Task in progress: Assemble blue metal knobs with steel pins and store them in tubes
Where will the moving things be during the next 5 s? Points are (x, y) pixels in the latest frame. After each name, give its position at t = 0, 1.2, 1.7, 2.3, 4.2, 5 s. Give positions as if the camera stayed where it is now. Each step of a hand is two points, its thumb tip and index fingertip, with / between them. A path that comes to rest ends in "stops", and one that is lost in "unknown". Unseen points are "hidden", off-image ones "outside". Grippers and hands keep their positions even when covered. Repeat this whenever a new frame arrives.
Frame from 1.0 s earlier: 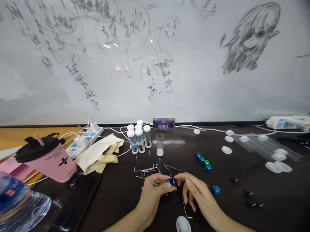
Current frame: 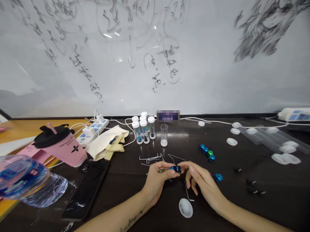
blue metal knob with pin: (176, 169) (174, 169) (175, 170) (178, 177) (154, 173) (149, 165)
steel hex key: (187, 192) (187, 192) (187, 192) (187, 192) (190, 192) (172, 132)
left hand: (177, 173)/(175, 167) (177, 172)/(174, 166) (177, 173)/(174, 166) (182, 180)/(179, 175) (154, 164)/(155, 168) (150, 163)/(154, 163)
right hand: (188, 167)/(178, 165) (189, 166)/(179, 165) (190, 166)/(181, 173) (183, 178)/(181, 182) (195, 189)/(192, 188) (175, 135)/(177, 138)

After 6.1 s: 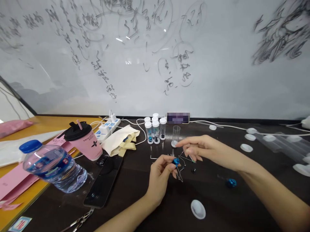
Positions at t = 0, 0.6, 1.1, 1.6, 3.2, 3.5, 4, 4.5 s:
blue metal knob with pin: (176, 162) (201, 134) (193, 129) hidden (174, 144) (178, 147) (181, 151) (181, 151)
clear plastic tube: (176, 135) (176, 136) (182, 134) (187, 134) (173, 139) (178, 141) (183, 145) (182, 147)
white tube cap: (247, 148) hidden hidden hidden (230, 140) (196, 134) (188, 135) (186, 138)
left hand: (176, 163)/(177, 162) (182, 135)/(174, 126) (195, 137)/(191, 126) (193, 139)/(192, 128) (178, 136)/(174, 131) (183, 139)/(178, 132) (191, 144)/(186, 138) (193, 145)/(187, 140)
right hand: (185, 149)/(177, 148) (215, 116)/(211, 120) (209, 117)/(203, 118) (207, 132)/(192, 134) (223, 125)/(225, 127) (196, 135)/(193, 132) (189, 139)/(183, 134) (189, 140)/(179, 137)

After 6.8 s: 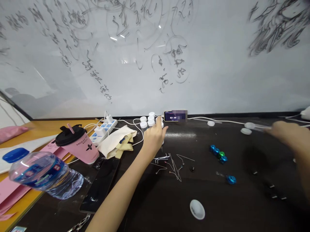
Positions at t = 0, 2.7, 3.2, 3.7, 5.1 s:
clear plastic tube: (261, 128) (193, 142) stops
blue metal knob with pin: (231, 180) hidden (231, 180) (205, 181) (193, 182)
right hand: (257, 122)/(272, 128) (188, 152)/(184, 154) (230, 169)/(230, 169) (207, 181)/(206, 183) (196, 170)/(197, 182)

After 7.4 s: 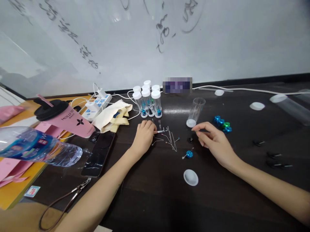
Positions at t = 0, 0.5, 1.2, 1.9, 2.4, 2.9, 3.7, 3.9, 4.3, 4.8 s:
short steel pin: (193, 130) (192, 132) (197, 130) (217, 119) (262, 128) (266, 136) (240, 136) (225, 143) (204, 159) (207, 157)
left hand: (156, 131)/(156, 132) (156, 132)/(158, 134) (159, 129)/(159, 132) (172, 141)/(173, 140) (175, 145)/(177, 146) (175, 146)/(179, 148) (167, 137)/(169, 139) (158, 133)/(161, 136) (150, 134)/(153, 137) (145, 131)/(147, 133)
right hand: (196, 132)/(194, 131) (195, 133)/(193, 133) (204, 132)/(197, 131) (235, 126)/(223, 123) (274, 130)/(271, 128) (263, 134)/(271, 137) (245, 138)/(246, 139) (234, 143)/(235, 147) (209, 156)/(214, 164) (212, 153)/(215, 161)

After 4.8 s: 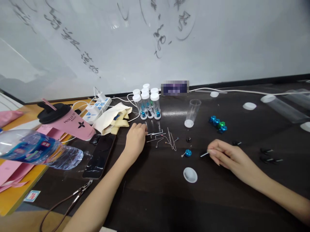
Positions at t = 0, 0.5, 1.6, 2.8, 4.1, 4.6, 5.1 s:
short steel pin: (205, 154) (204, 154) (198, 177) (194, 178) (191, 173) (201, 160) (207, 154)
left hand: (146, 132)/(147, 134) (150, 131)/(152, 133) (198, 187)/(190, 174) (197, 182)/(191, 175) (197, 184)/(188, 174) (191, 179)/(184, 165) (192, 158)/(192, 150)
right hand: (209, 150)/(212, 158) (208, 150)/(211, 156) (212, 180)/(201, 183) (210, 179)/(198, 181) (204, 171)/(196, 175) (205, 158)/(205, 162) (208, 154)/(209, 155)

